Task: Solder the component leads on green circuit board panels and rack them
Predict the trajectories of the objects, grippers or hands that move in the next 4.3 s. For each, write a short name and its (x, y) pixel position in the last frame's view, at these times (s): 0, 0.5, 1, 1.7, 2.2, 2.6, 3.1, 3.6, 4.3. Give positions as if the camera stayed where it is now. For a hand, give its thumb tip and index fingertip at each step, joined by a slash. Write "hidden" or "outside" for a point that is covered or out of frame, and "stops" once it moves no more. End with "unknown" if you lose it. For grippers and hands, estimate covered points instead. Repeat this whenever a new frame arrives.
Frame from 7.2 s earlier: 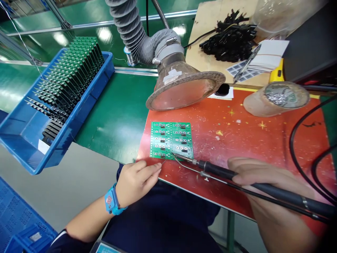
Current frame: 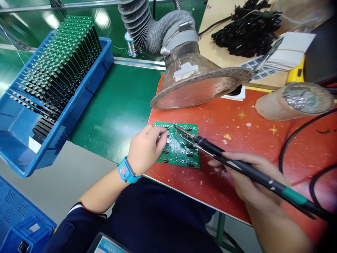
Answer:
black and green soldering iron: (250, 172) (252, 170) (227, 162) (223, 161) (224, 162) (224, 166) (226, 171) (228, 175) hidden
left hand: (166, 133)/(165, 133) (143, 136)/(150, 130) (142, 135)/(147, 131) (146, 134)/(150, 131) (146, 134)/(150, 132) (147, 136)/(149, 137) (150, 140)/(152, 138) (151, 143)/(151, 144) (145, 147)/(142, 151)
right hand: (221, 162)/(220, 155) (234, 166)/(234, 158) (197, 152)/(196, 144) (195, 152)/(193, 146) (197, 155)/(192, 149) (198, 159)/(195, 155) (200, 164)/(196, 161) (203, 166)/(197, 166) unknown

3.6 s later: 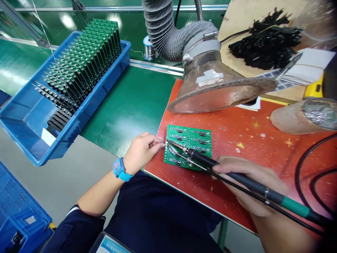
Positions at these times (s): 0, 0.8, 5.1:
left hand: (163, 144)/(163, 146) (157, 148)/(153, 152) unknown

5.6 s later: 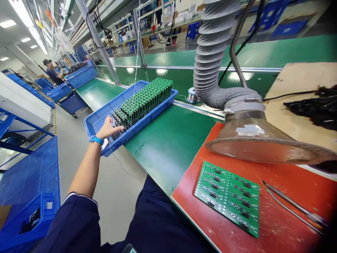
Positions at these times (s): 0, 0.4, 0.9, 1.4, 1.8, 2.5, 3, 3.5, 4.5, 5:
black and green soldering iron: hidden (304, 252) outside outside outside outside outside outside outside hidden
green circuit board panel: (227, 195) (227, 195) (227, 195) (227, 195) (227, 195) (229, 194) (230, 195) (231, 195) (234, 195) (237, 196)
thin piece of solder wire: hidden (243, 225) (258, 233) hidden hidden hidden hidden hidden hidden hidden
left hand: (120, 125)/(109, 122) (239, 228)/(242, 245) (216, 216)/(222, 219) (198, 180)/(201, 182) (201, 178)/(202, 180) (210, 180)/(209, 181) (208, 186)/(208, 187) (212, 187)/(211, 188) (214, 195)/(214, 197) (214, 203)/(215, 206)

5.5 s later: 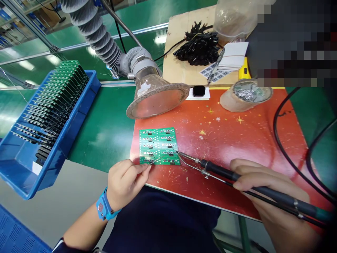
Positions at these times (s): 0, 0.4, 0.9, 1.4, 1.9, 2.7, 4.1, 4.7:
black and green soldering iron: (258, 188) (257, 190) (259, 195) (261, 198) (240, 161) (214, 151) (220, 164) (220, 164)
thin piece of solder wire: hidden (156, 167) (157, 169) (159, 174) hidden hidden hidden hidden
left hand: (147, 166)/(145, 168) (150, 171)/(148, 172) (151, 173)/(150, 175) (151, 177)/(150, 179) (134, 146)/(133, 148) (138, 141)/(137, 144) (145, 150)/(143, 154) (145, 151)/(144, 155)

